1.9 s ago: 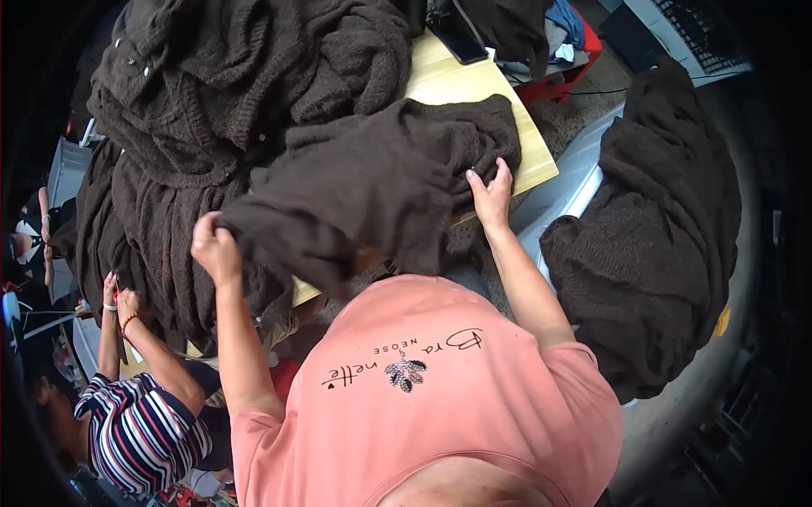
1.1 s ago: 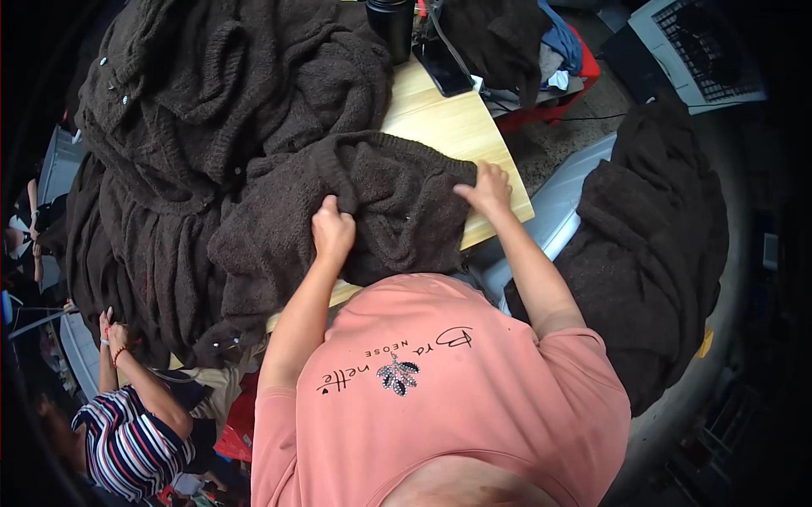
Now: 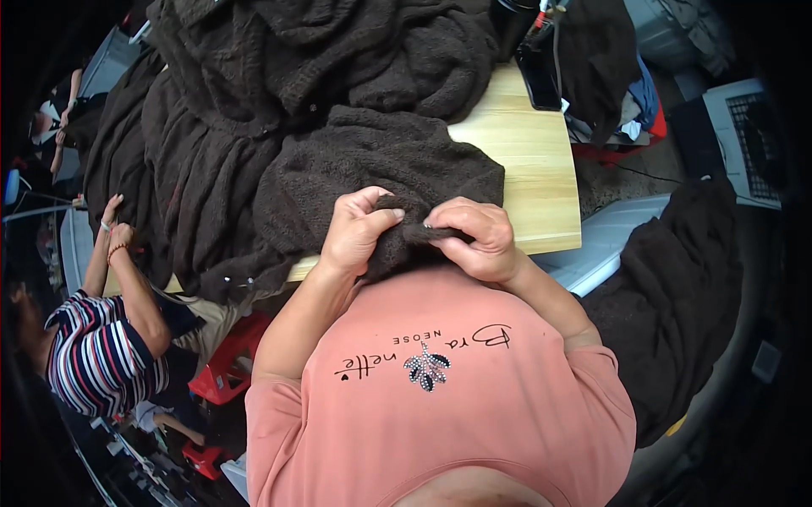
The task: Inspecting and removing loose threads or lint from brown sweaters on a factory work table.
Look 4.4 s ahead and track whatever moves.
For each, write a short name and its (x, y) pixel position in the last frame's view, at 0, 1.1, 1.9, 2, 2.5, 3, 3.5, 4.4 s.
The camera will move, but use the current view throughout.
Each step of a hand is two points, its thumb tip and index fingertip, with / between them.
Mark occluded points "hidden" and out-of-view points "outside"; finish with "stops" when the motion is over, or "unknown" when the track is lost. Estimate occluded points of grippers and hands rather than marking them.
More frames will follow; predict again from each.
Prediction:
left hand: (401, 212)/(403, 206) (390, 219)/(395, 211) (380, 229)/(390, 215) (382, 230)/(393, 216) (365, 228)/(373, 210) (377, 226)/(386, 215) (365, 205)/(367, 199) (409, 224)/(407, 224)
right hand: (439, 239)/(437, 228) (409, 220)/(404, 209) (418, 230)/(416, 226) (413, 226)/(414, 224) (401, 210)/(394, 207) (404, 221)/(407, 218) (459, 194)/(450, 178) (416, 213)/(412, 212)

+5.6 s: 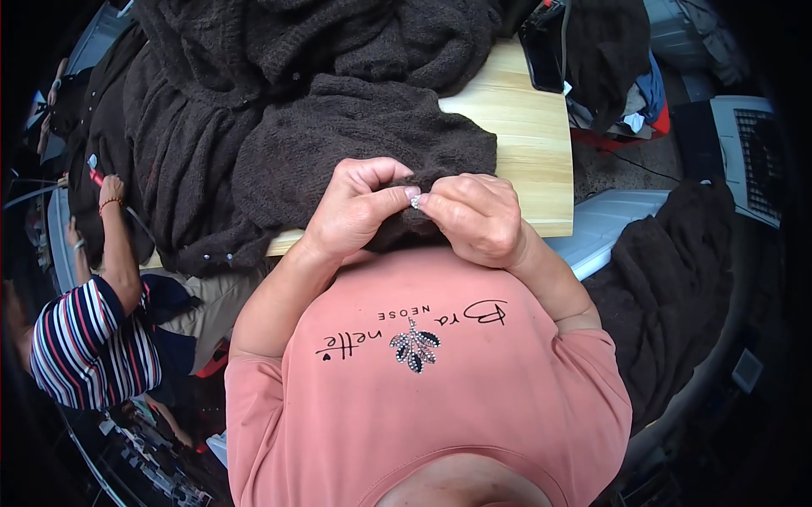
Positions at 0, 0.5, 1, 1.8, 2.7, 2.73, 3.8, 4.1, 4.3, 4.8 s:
left hand: (415, 192)/(420, 196) (396, 187)/(404, 179) (382, 189)/(390, 178) (366, 182)/(373, 174) (376, 199)/(379, 194) (376, 201)/(380, 195) (380, 200)/(389, 193) (380, 202)/(388, 196) (384, 204)/(395, 198) (395, 205)/(403, 200)
right hand: (429, 207)/(427, 202) (421, 191)/(414, 185) (404, 186)/(405, 177) (391, 171)/(393, 170) (405, 187)/(393, 179) (406, 189)/(394, 182) (421, 204)/(417, 194) (413, 196)/(409, 185) (420, 198)/(409, 189) (429, 213)/(419, 206)

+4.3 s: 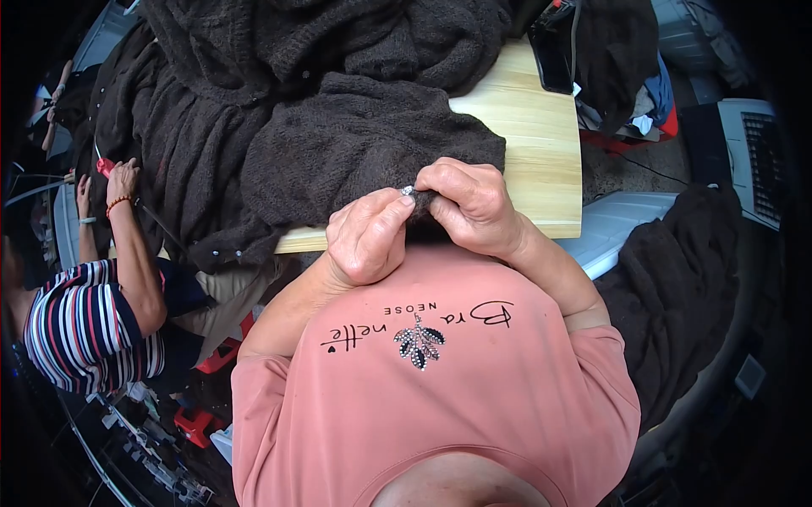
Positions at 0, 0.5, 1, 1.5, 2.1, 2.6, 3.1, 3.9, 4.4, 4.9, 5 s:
left hand: (396, 204)/(408, 198) (407, 205)/(415, 200) (406, 206)/(414, 203) (408, 214)/(415, 210) (417, 208)/(419, 208) (414, 209)/(414, 198) (417, 222)/(411, 216) (406, 199)/(405, 194) (406, 194)/(409, 190) (415, 200)/(415, 198) (395, 185)/(396, 179)
right hand: (433, 199)/(422, 189) (441, 214)/(432, 206) (447, 220)/(432, 212) (443, 219)/(435, 218) (446, 224)/(440, 219) (447, 209)/(445, 203) (467, 191)/(464, 180) (425, 191)/(420, 186) (424, 195)/(416, 192) (427, 193)/(424, 185) (446, 188)/(449, 152)

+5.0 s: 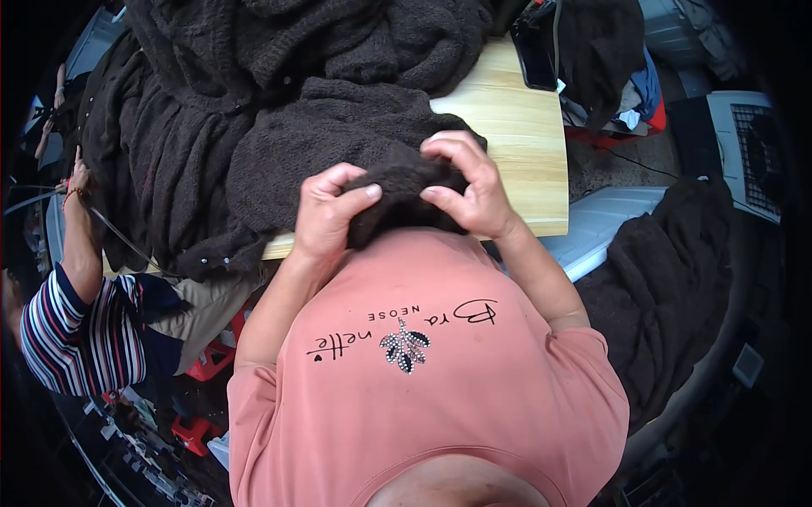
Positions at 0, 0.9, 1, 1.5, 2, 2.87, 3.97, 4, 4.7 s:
dark brown knit sweater: (355, 147) (354, 151) (353, 152) (353, 151) (356, 151) (369, 139) (387, 135) stops
left hand: (376, 190)/(376, 183) (416, 223)/(411, 217) (415, 222)/(412, 218) (407, 212)/(406, 210) (403, 208)/(408, 203) (399, 182)/(411, 171) (400, 167)/(412, 161) (398, 167)/(409, 160) (419, 173)/(415, 170)
right hand: (427, 190)/(429, 155) (423, 228)/(410, 223) (418, 227)/(405, 225) (425, 227)/(418, 222) (431, 218)/(426, 212) (427, 187)/(426, 177) (427, 166)/(427, 166) (424, 164)/(423, 164) (431, 175)/(426, 169)

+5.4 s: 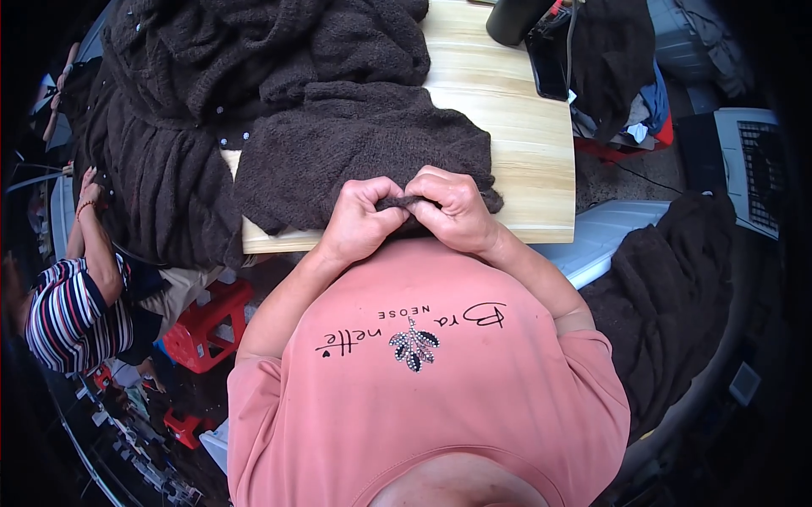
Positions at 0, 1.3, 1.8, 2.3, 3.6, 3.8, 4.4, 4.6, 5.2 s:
left hand: (406, 213)/(406, 209) (398, 170)/(400, 170) (420, 194)/(424, 189) (435, 201)/(437, 203) (404, 196)/(410, 186) (400, 201)/(406, 190) (392, 196)/(400, 193) (385, 199)/(396, 196) (398, 205)/(396, 196)
right hand: (415, 202)/(409, 200) (478, 226)/(473, 220) (433, 219)/(429, 211) (455, 208)/(448, 194) (426, 196)/(419, 185) (430, 201)/(415, 189) (423, 206)/(423, 203) (419, 199)/(421, 197) (422, 201)/(410, 193)

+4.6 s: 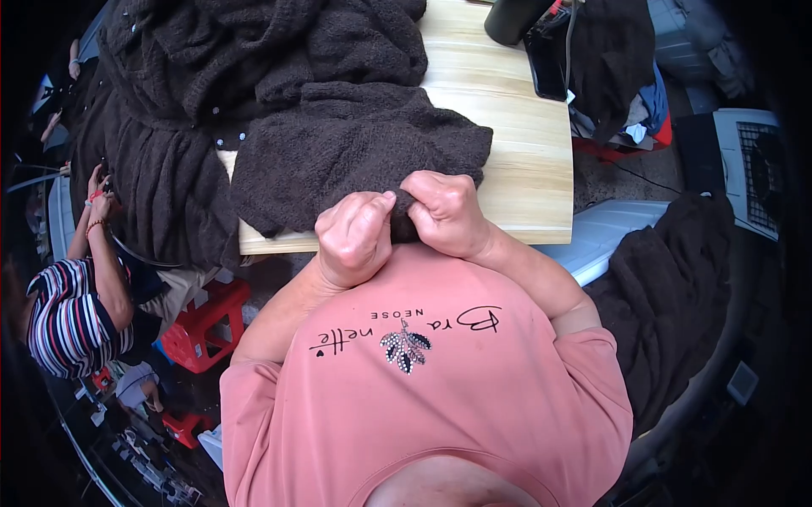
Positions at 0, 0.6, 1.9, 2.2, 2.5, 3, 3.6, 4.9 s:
dark brown knit sweater: (362, 155) (363, 150) (371, 155) (376, 156) (381, 159) (379, 151) (370, 147) (488, 154)
left hand: (378, 201)/(389, 197) (391, 207)/(389, 197) (392, 217)/(394, 212) (394, 219)/(395, 219) (395, 223)/(398, 222) (397, 208)/(402, 212) (377, 195)/(366, 161) (624, 37)/(633, 17)
right hand: (412, 200)/(414, 199) (416, 203)/(404, 194) (421, 213)/(409, 204) (426, 223)/(421, 218) (442, 242)/(443, 232) (430, 230)/(440, 227) (445, 214)/(442, 204) (477, 376)/(483, 347)

